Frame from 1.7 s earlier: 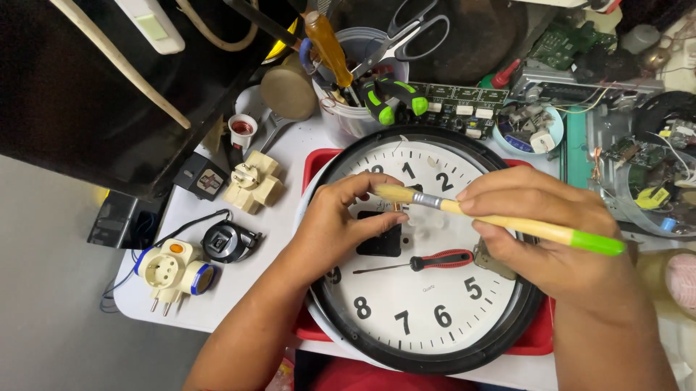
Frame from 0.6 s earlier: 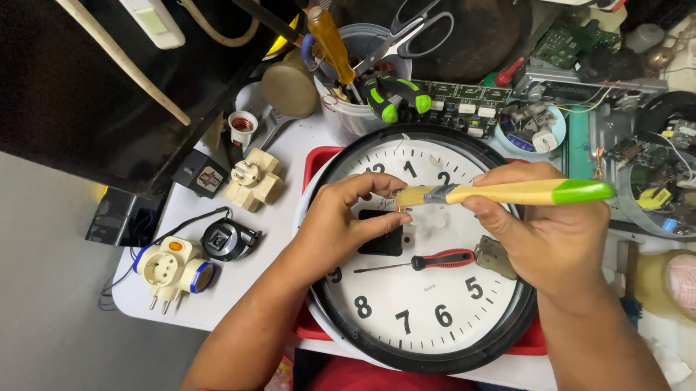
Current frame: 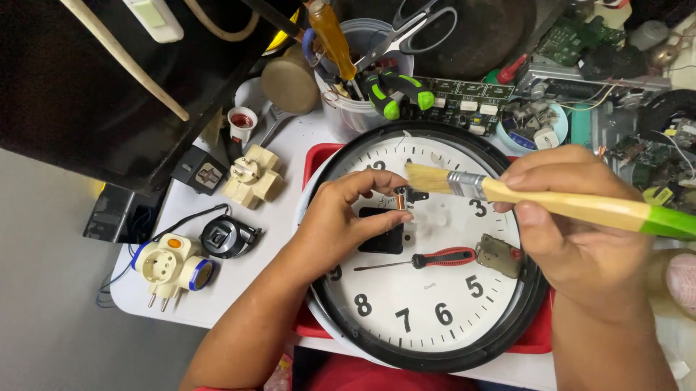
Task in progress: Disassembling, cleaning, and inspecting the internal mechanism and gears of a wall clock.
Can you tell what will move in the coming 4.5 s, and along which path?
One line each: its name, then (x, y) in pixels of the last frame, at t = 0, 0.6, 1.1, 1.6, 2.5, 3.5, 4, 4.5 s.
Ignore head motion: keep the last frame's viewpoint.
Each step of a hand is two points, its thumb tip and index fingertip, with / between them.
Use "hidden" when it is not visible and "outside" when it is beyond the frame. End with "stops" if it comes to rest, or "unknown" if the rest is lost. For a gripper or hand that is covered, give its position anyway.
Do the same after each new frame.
wooden paintbrush with green tip: (544, 200) (502, 203) (522, 201) (521, 202) (506, 216) (515, 208) (516, 225) (524, 230)
right hand: (521, 203)/(522, 183) (481, 204)/(474, 195) (498, 199)/(497, 186) (494, 202)/(498, 181) (485, 216)/(480, 202) (495, 205)/(486, 194) (495, 216)/(483, 212) (497, 219)/(486, 217)

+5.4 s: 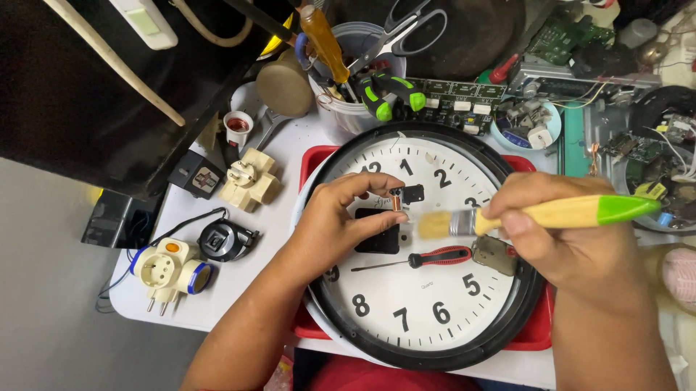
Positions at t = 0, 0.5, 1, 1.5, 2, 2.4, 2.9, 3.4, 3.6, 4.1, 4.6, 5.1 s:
wooden paintbrush with green tip: (525, 216) (529, 215) (530, 214) (533, 212) (524, 201) (519, 230) (515, 216) (516, 212) (515, 218) (513, 229) (511, 211) (534, 223)
right hand: (505, 210)/(490, 204) (506, 211)/(493, 202) (506, 210)/(497, 199) (512, 207)/(497, 197) (500, 203)/(492, 191) (495, 222)/(484, 213) (494, 215)/(485, 202) (497, 217)/(486, 200) (493, 218)/(482, 207) (492, 224)/(478, 213) (495, 217)/(482, 203) (510, 218)/(496, 211)

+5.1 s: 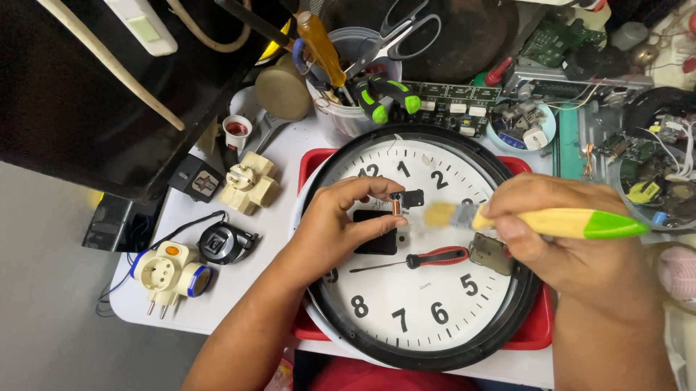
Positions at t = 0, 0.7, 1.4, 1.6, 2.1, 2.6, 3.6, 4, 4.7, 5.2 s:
wooden paintbrush with green tip: (527, 222) (512, 225) (495, 221) (518, 198) (515, 210) (511, 205) (503, 184) (484, 197) (513, 181) (509, 174)
right hand: (504, 216)/(491, 210) (492, 225)/(476, 215) (479, 225)/(467, 213) (504, 201)/(494, 179) (496, 215)/(492, 207) (492, 212)/(482, 199) (494, 184)/(490, 176) (477, 197)/(475, 189) (515, 173)/(501, 174) (519, 157)/(502, 169)

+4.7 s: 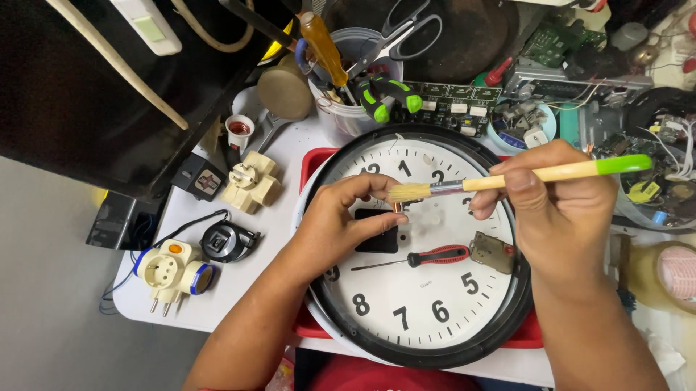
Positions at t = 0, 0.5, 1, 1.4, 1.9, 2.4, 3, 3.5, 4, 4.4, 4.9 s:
wooden paintbrush with green tip: (511, 179) (508, 172) (493, 151) (497, 162) (489, 175) (483, 181) (505, 176) (478, 194) (580, 192) (461, 212) (454, 211)
right hand: (513, 171)/(500, 172) (517, 156)/(501, 167) (519, 125)/(499, 148) (514, 143)/(494, 159) (490, 163)/(478, 173) (482, 175)/(472, 180) (512, 168)/(494, 170) (473, 188)/(465, 193) (608, 195)/(573, 166) (431, 224)/(426, 186) (428, 218)/(419, 191)

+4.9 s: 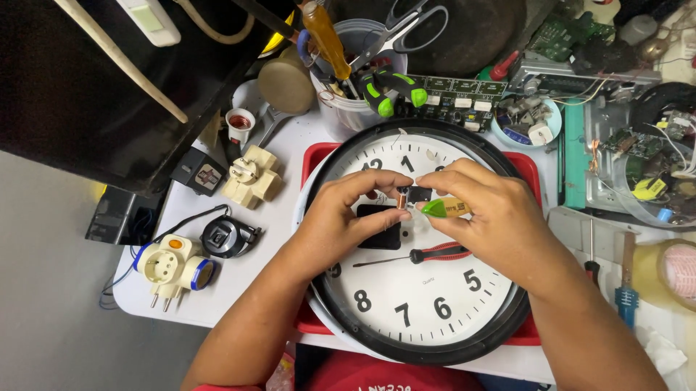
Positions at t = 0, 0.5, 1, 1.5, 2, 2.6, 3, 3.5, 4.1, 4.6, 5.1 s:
wooden paintbrush with green tip: (457, 206) (453, 207) (455, 204) (456, 207) (454, 210) (455, 212) (453, 212) (457, 210) (454, 219) (459, 220) (461, 222)
left hand: (409, 217)/(410, 183) (411, 222)/(411, 184) (410, 226)/(410, 179) (410, 221)/(405, 181) (407, 214)/(404, 181) (405, 209)/(408, 182) (402, 206)/(406, 178) (408, 212)/(400, 188) (411, 228)/(393, 187) (405, 212)/(395, 175) (403, 206)/(397, 162)
right hand: (430, 213)/(421, 186) (427, 213)/(413, 182) (431, 209)/(413, 180) (416, 208)/(410, 178) (414, 210)/(411, 181) (413, 207)/(415, 185) (411, 213)/(417, 188) (423, 206)/(418, 193) (422, 193)/(421, 192) (414, 196)/(420, 191) (416, 198)/(419, 192)

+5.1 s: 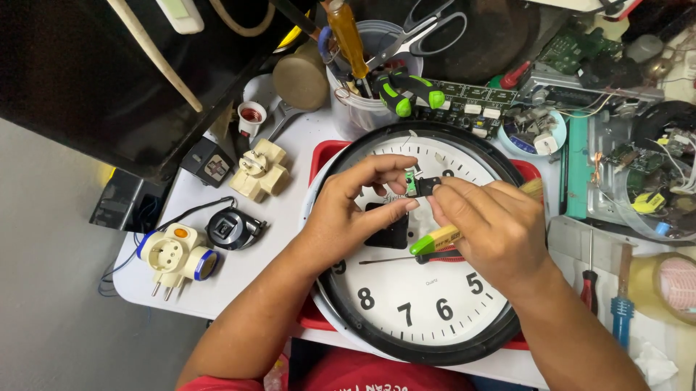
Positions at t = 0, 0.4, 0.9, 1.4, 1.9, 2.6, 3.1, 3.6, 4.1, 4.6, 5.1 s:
wooden paintbrush with green tip: (473, 223) (473, 223) (474, 224) (593, 219) (529, 211) (528, 215) (530, 232) (545, 239) (576, 194) (576, 198) (548, 217)
left hand: (415, 205)/(412, 161) (417, 209)/(414, 165) (417, 206)/(413, 168) (416, 205)/(417, 170) (415, 205)/(413, 175) (415, 207)/(417, 177) stops
right hand: (430, 198)/(433, 192) (430, 200)/(432, 192) (425, 207)/(436, 191) (651, 219)/(573, 202) (511, 209)/(496, 198) (506, 226)/(495, 200) (507, 237)/(492, 215) (525, 243)/(505, 227) (558, 198)/(555, 175) (560, 191)/(559, 187) (508, 217)/(514, 198)

